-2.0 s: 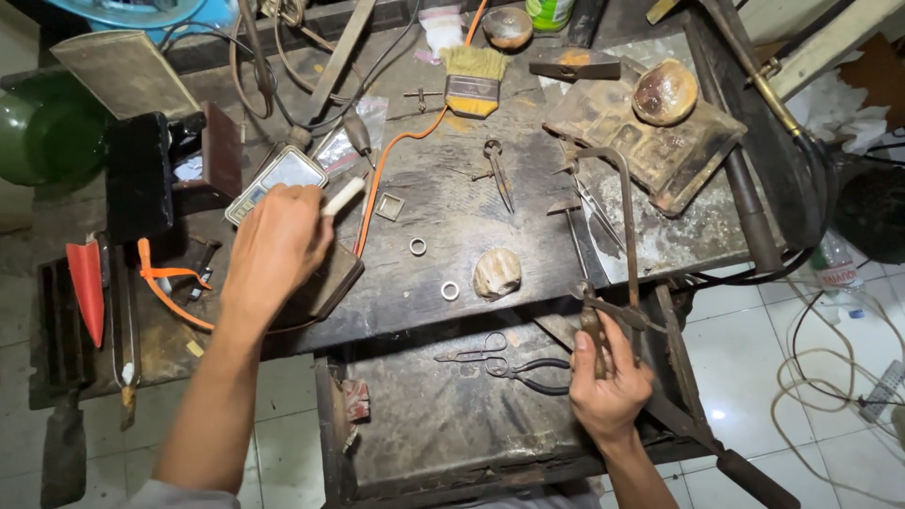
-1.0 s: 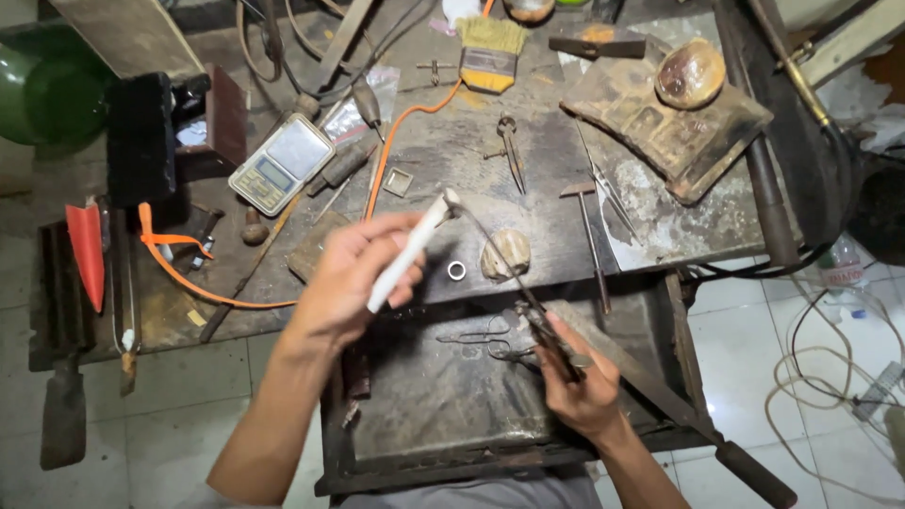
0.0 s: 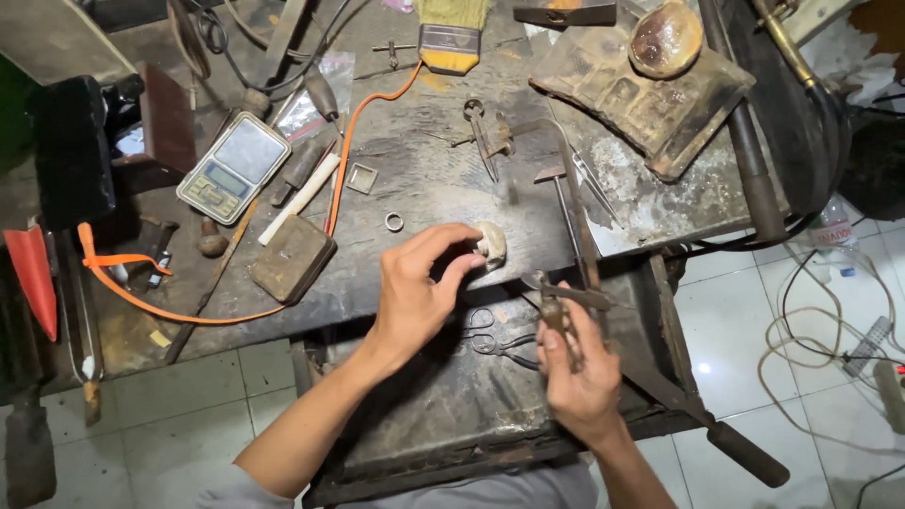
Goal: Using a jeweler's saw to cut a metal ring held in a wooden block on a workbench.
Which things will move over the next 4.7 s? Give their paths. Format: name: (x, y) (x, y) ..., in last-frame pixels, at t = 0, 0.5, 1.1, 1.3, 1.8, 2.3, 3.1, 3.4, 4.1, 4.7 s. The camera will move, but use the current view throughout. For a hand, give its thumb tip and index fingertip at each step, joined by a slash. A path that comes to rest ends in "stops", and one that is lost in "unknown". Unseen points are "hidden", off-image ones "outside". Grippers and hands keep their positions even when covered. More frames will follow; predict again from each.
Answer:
jeweler's saw with wooden handle: (580, 247) (532, 266) (534, 270) (531, 250) (535, 261) (532, 239) (543, 259) (542, 259) (533, 246) (534, 271)
right hand: (550, 338)/(551, 303) (519, 350)/(522, 321) (519, 366)/(524, 331) (514, 339)/(518, 305) (533, 365)/(531, 330) (525, 329)/(520, 293) (543, 366)/(538, 327) (540, 366)/(537, 331) (523, 340)/(523, 306) (524, 362)/(527, 329)

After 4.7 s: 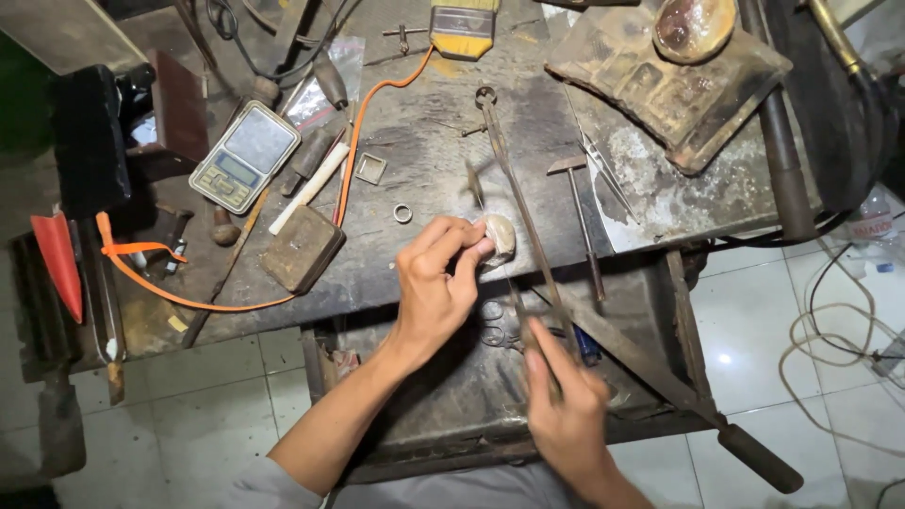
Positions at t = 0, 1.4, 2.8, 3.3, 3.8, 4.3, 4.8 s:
jeweler's saw with wooden handle: (544, 266) (543, 243) (536, 232) (546, 266) (540, 241) (546, 266) (532, 232)
right hand: (531, 357)/(535, 325) (530, 338)/(534, 305) (522, 322)/(524, 287) (537, 364)/(542, 331) (527, 333)/(529, 300) (540, 368)/(545, 333) (520, 318)/(525, 283)

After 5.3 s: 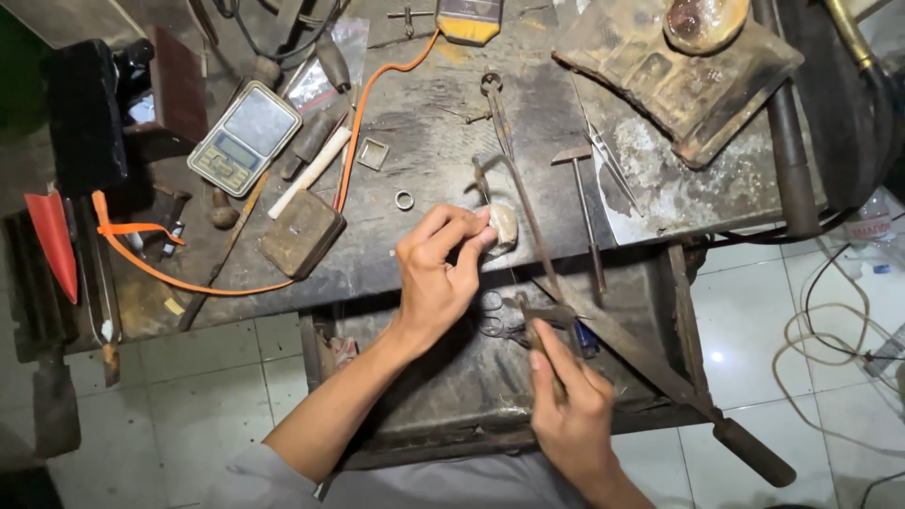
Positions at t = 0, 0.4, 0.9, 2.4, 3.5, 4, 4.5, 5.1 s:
jeweler's saw with wooden handle: (544, 257) (546, 251) (538, 257) (581, 143) (596, 151) (623, 154) (615, 142) (605, 146)
white wax stick: (310, 173) (310, 173) (310, 173) (310, 173) (310, 173) (310, 173) (310, 173) (326, 155)
silver metal ring: (491, 223) (492, 224) (491, 225) (493, 245) (499, 248) (440, 241) (431, 242) (431, 242)
left hand: (489, 227)/(491, 225) (490, 226)/(489, 229) (489, 227)/(488, 232) (484, 252)/(473, 205) (489, 256)/(483, 211) (439, 249)/(445, 233) (356, 221)/(355, 210) (322, 173)/(311, 168)
right hand: (536, 360)/(542, 323) (534, 347)/(540, 312) (520, 347)/(527, 316) (506, 257)/(534, 220) (515, 258)/(548, 220) (521, 253)/(556, 215) (518, 255)/(546, 221) (525, 251)/(543, 223)

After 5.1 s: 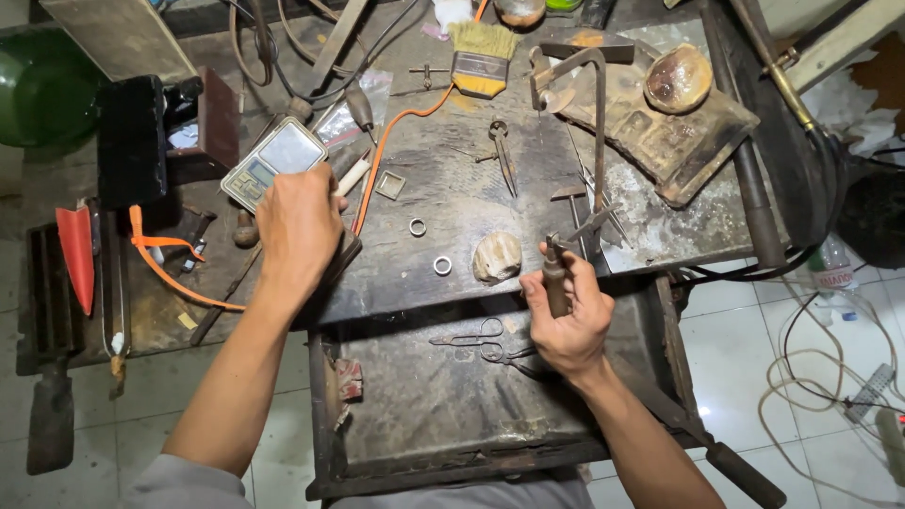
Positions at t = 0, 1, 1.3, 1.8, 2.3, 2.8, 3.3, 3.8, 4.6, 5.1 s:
jeweler's saw with wooden handle: (598, 184) (491, 241) (534, 224) (559, 214) (595, 260) (560, 275) (555, 273) stops
white wax stick: (344, 185) (386, 232) (342, 173) (339, 188) stops
silver metal ring: (443, 266) (443, 266) (443, 266) (469, 255) (498, 244) stops
left hand: (339, 202)/(329, 197) (391, 212)/(399, 202) (345, 179)/(345, 163) (448, 274)/(456, 262) (498, 251)/(498, 237) (492, 255)/(491, 226) (498, 253)/(497, 237) (496, 256)/(494, 248) stops
right hand: (527, 276)/(543, 250) (494, 299)/(493, 274) (512, 286)/(521, 259) (527, 286)/(543, 251) (543, 350)/(581, 296) (527, 367)/(558, 314) (521, 369)/(550, 314) (537, 360)/(540, 330) stops

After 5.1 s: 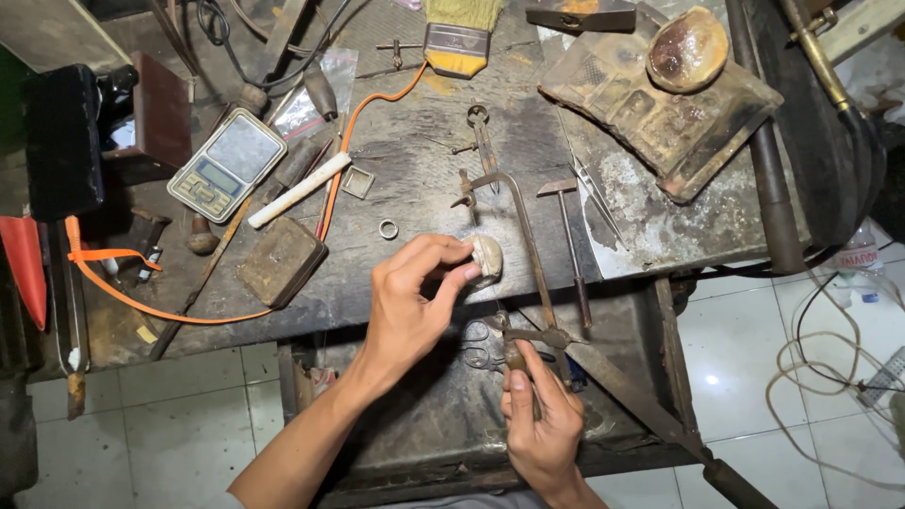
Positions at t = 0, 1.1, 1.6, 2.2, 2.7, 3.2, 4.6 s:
right hand: (517, 379)/(522, 344) (509, 373)/(515, 338) (508, 369)/(513, 335) (522, 391)/(525, 354) (515, 356)/(515, 319) (516, 378)/(517, 338) (526, 371)/(527, 337)

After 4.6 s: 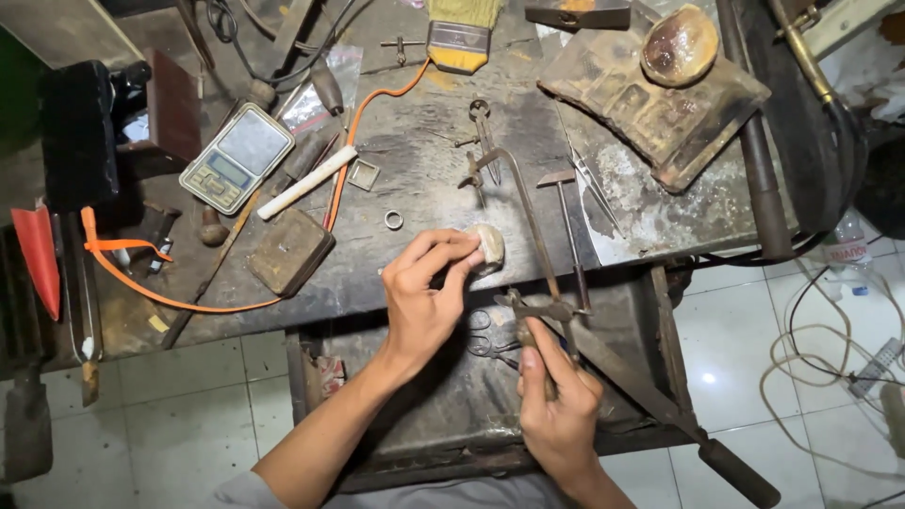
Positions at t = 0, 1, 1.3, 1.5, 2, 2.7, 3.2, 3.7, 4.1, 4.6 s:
jeweler's saw with wooden handle: (546, 262) (531, 264) (526, 253) (538, 275) (526, 254) (523, 269) (544, 269) (522, 248) (523, 245) (520, 253)
right hand: (529, 354)/(529, 321) (516, 359)/(517, 322) (514, 337)/(514, 304) (524, 373)/(526, 337) (511, 339)/(510, 302) (508, 357)/(514, 323) (534, 368)/(538, 335) (511, 339)/(514, 305) (510, 331)/(512, 298) (507, 344)/(511, 309)

